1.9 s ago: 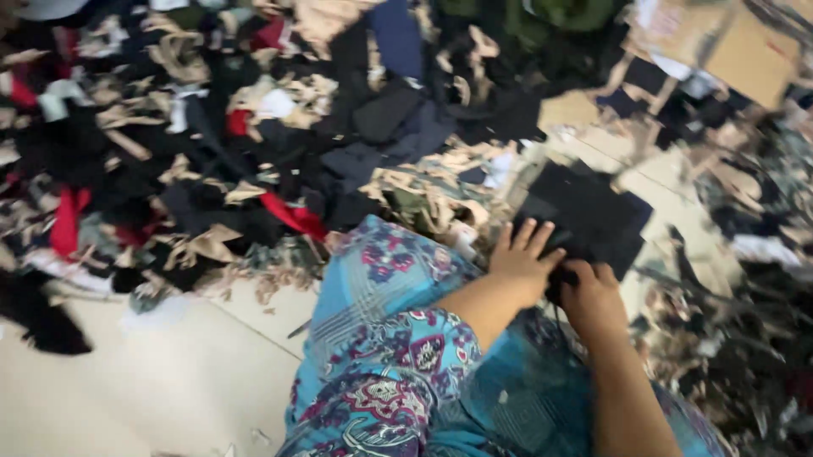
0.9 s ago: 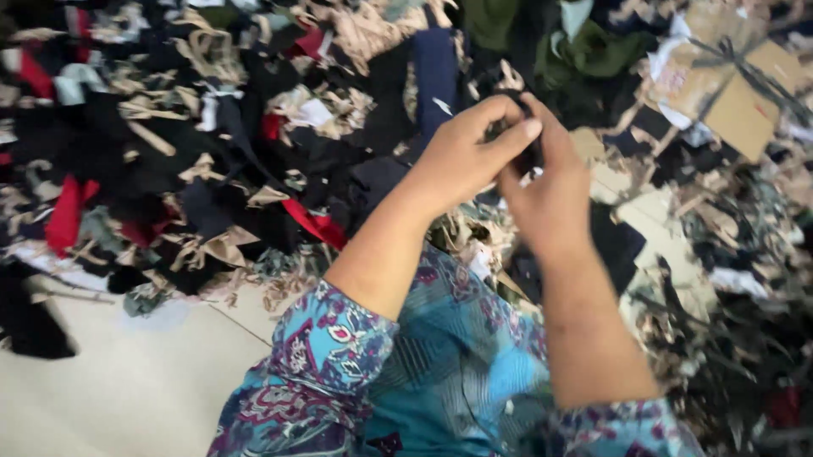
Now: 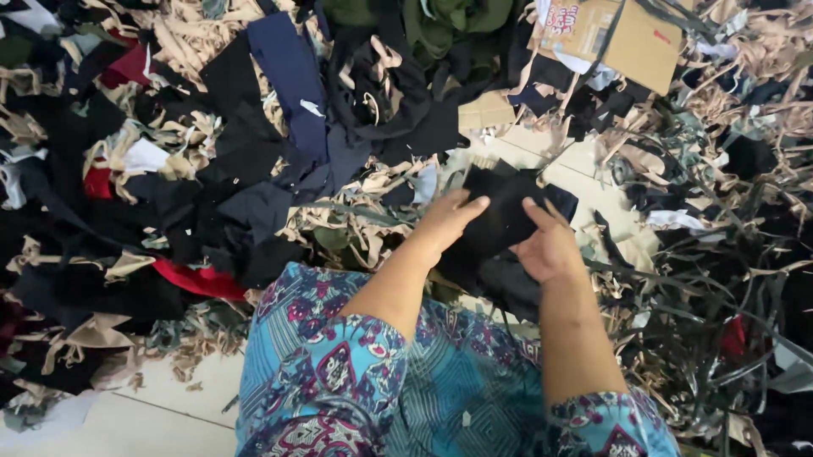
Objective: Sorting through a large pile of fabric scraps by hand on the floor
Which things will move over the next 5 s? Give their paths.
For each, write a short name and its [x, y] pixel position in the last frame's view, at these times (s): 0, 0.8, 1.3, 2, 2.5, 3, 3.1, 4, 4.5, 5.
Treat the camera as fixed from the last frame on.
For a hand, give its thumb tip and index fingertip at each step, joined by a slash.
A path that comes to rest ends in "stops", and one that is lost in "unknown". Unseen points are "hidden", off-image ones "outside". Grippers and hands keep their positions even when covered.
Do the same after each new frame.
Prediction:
dark charcoal fabric piece: [258, 209] [258, 209] [258, 209] [277, 184] [305, 192] [514, 219] [518, 221] [558, 227] [532, 227] [522, 203]
black fabric patch: hidden hidden hidden hidden [571, 192] [545, 239] [545, 239] hidden hidden hidden
left hand: [485, 199]/[470, 199] [462, 223]/[457, 213] [329, 149]/[331, 145] [263, 240]/[251, 233] [250, 199]/[243, 179] [517, 228]/[512, 186] [516, 228]/[517, 192] [509, 220]/[508, 219] [516, 214]/[501, 231] [498, 197]/[475, 205]
right hand: [526, 201]/[528, 191] [468, 225]/[471, 194] [416, 203]/[420, 171] [284, 145]/[275, 129] [612, 183]/[594, 157] [571, 247]/[578, 240] [582, 243]/[583, 236] [597, 238]/[587, 227] [556, 235]/[560, 223] [567, 210]/[566, 198]

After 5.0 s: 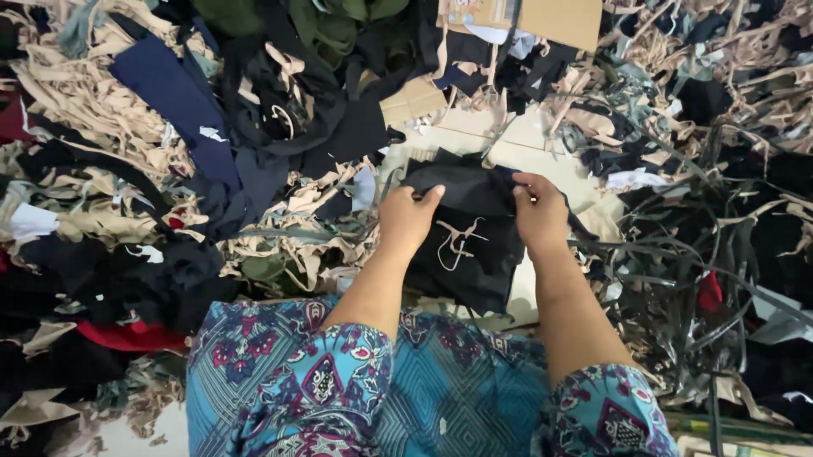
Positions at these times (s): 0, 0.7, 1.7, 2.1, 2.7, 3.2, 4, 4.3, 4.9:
dark charcoal fabric piece: [473, 190] [454, 197] stops
long navy fabric strip: [178, 102] [178, 102] [190, 121] [70, 171] [378, 186] [436, 268] [481, 246] [496, 218] [511, 229]
left hand: [443, 190]/[424, 201] [458, 224]/[455, 189] [202, 165]/[193, 162] outside [121, 261]/[142, 220] [320, 158]/[384, 159] [441, 226]/[449, 218] [380, 199]/[409, 194] [371, 198]/[388, 192]
right hand: [521, 189]/[518, 176] [468, 213]/[472, 179] [292, 221]/[276, 201] [133, 108]/[111, 181] [568, 132]/[520, 87] [561, 246]/[551, 206] [536, 236]/[526, 225] [619, 229]/[613, 212] [671, 264]/[680, 230]

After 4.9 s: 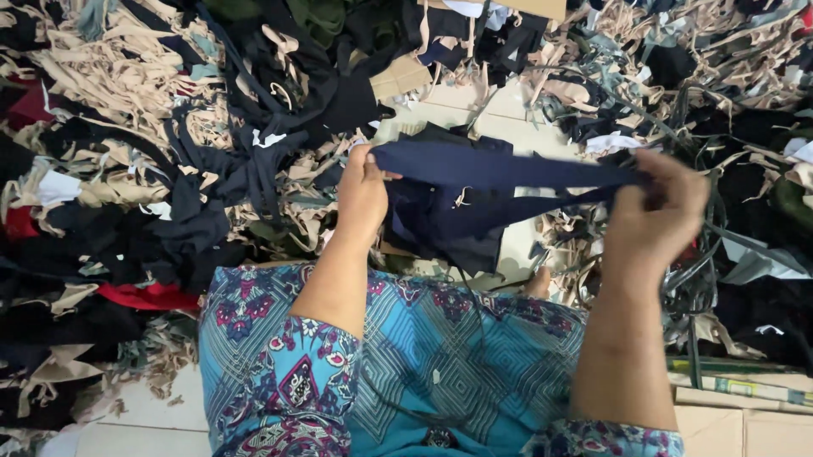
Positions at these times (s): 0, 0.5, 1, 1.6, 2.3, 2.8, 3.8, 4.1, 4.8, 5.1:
long navy fabric strip: [495, 171] [561, 180] [543, 217] [555, 138] [515, 151] [489, 174] [481, 196] [475, 175] stops
left hand: [368, 156]/[383, 152] [501, 246]/[460, 127] [407, 104]/[443, 115] [586, 88]/[638, 88] [416, 131]/[423, 129] [500, 115]/[495, 130] [449, 199]/[448, 197] [487, 266]/[500, 226] [478, 270]/[468, 230] [469, 221]/[467, 215]
right hand: [639, 192]/[643, 157] [683, 144]/[599, 130] [723, 194]/[683, 177] [491, 194]/[487, 181] [555, 180]/[596, 123] [482, 241]/[492, 227] [487, 243]/[498, 229] [509, 177]/[528, 174] [470, 174]/[472, 138] [471, 173]/[465, 147]

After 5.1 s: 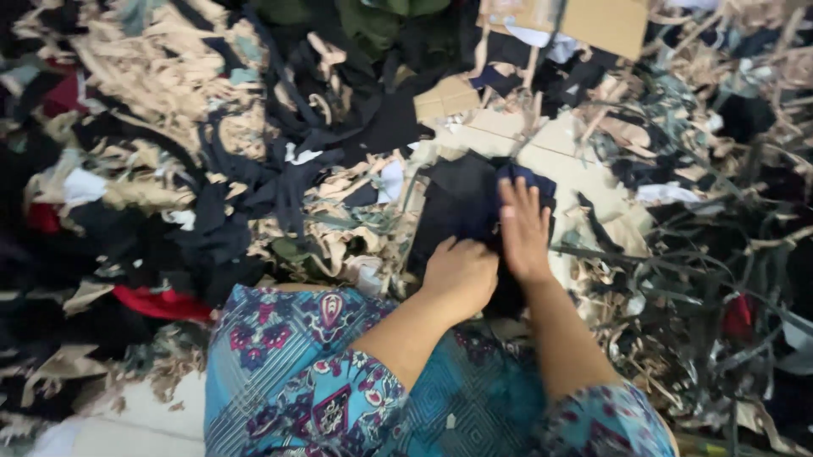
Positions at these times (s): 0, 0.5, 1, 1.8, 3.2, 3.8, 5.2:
ragged slate fabric scrap: [273, 184] [273, 184] [264, 175] [300, 83] [476, 212] [448, 205] [448, 205]
curved black fabric scrap: [324, 114] [324, 114] [324, 114] [324, 114] [324, 114] [324, 114] [367, 93]
left hand: [501, 263]/[498, 254] [470, 242]/[469, 201] [301, 170]/[272, 154] [237, 123]/[331, 94] [438, 187]/[438, 182] [429, 190]/[438, 160] [385, 128]/[388, 126]
right hand: [507, 210]/[504, 181] [483, 238]/[488, 202] [364, 189]/[349, 174] [408, 51]/[388, 19] [528, 218]/[528, 205] [435, 210]/[445, 174] [392, 143]/[386, 81]

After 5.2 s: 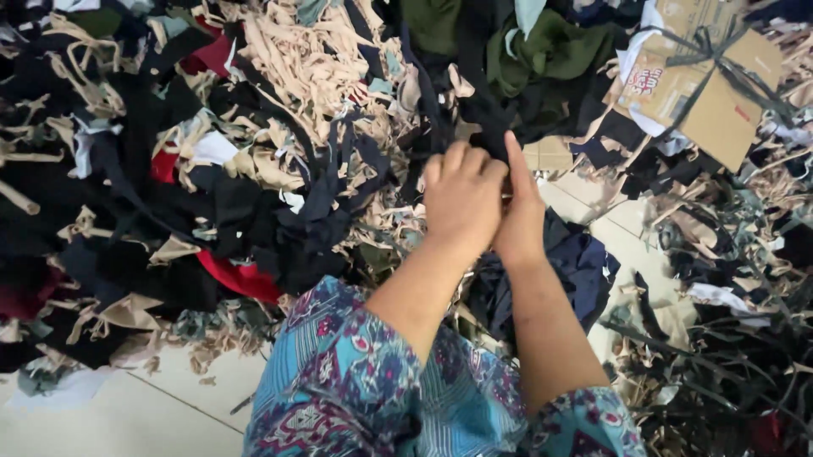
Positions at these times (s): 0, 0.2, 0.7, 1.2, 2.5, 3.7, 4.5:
curved black fabric scrap: [489, 140] [506, 155] [470, 193] [415, 134] [626, 202] [563, 262] [562, 252]
left hand: [501, 178]/[501, 176] [502, 168]/[487, 158] [477, 141]/[479, 146] [401, 110]/[401, 105] [546, 170]/[578, 137] [521, 232]/[550, 209] [546, 279]/[557, 245]
right hand: [492, 189]/[512, 135] [522, 177]/[519, 158] [504, 334]/[485, 331] [473, 229]/[476, 210] [616, 278]/[601, 252] [608, 275]/[603, 258] [576, 274]/[599, 244]

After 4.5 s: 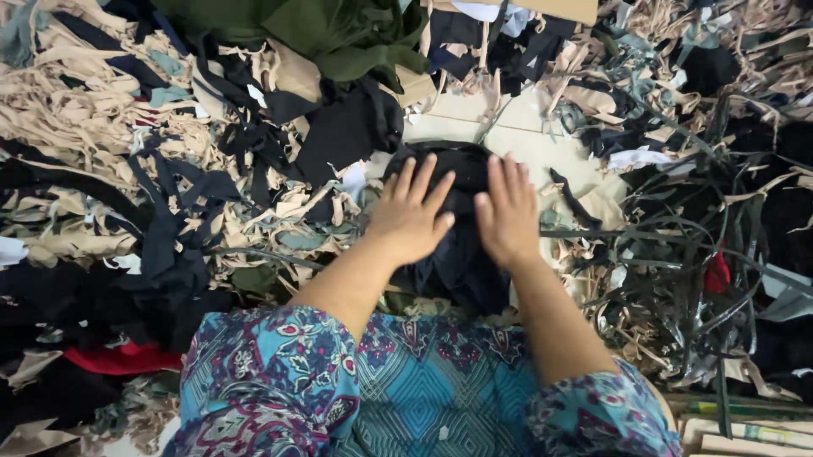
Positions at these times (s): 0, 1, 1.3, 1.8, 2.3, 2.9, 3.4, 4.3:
curved black fabric scrap: [455, 184] [468, 169] [450, 192] [463, 198] stops
long black fabric strip: [349, 131] [349, 131] [349, 131] [349, 131] [349, 131] [345, 109] [379, 123] [553, 252]
left hand: [449, 219]/[450, 178] [432, 180]/[426, 176] [424, 177]/[421, 160] [460, 228]/[468, 187] [470, 234]/[460, 186] [329, 128]/[314, 125] [300, 100]/[304, 100] [399, 202]/[413, 189]
right hand: [482, 199]/[491, 159] [523, 163]/[521, 153] [502, 205]/[494, 208] [463, 221]/[463, 185] [469, 225]/[473, 189] [369, 101]/[384, 103] [452, 29]/outside [711, 247]/[728, 223]

